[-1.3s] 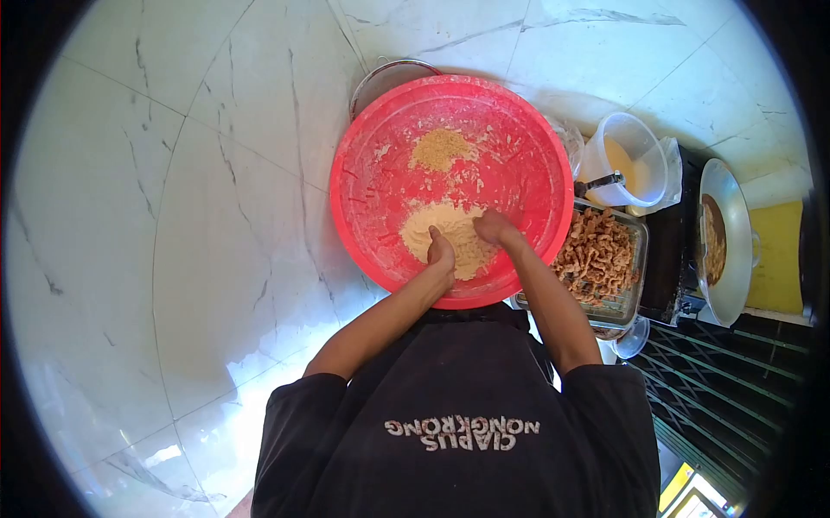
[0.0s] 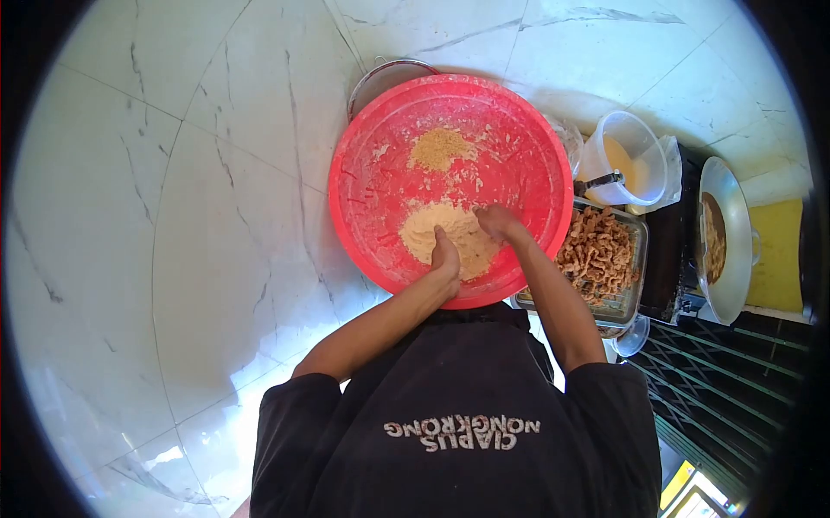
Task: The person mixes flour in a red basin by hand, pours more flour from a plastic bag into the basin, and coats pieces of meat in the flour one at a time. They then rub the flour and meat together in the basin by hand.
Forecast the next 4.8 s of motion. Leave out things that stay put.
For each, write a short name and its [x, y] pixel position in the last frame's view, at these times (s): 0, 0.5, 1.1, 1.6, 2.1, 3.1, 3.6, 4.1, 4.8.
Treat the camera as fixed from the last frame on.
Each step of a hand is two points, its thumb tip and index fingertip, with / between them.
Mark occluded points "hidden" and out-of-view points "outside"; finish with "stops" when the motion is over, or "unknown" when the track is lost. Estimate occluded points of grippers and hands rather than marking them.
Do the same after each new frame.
right hand: [469, 209]/[481, 223] [469, 215]/[482, 223] [462, 217]/[477, 227] [465, 216]/[480, 227] [455, 225]/[467, 228] [452, 225]/[464, 237] [452, 225]/[464, 239] [456, 220]/[469, 233] [464, 212]/[477, 224]

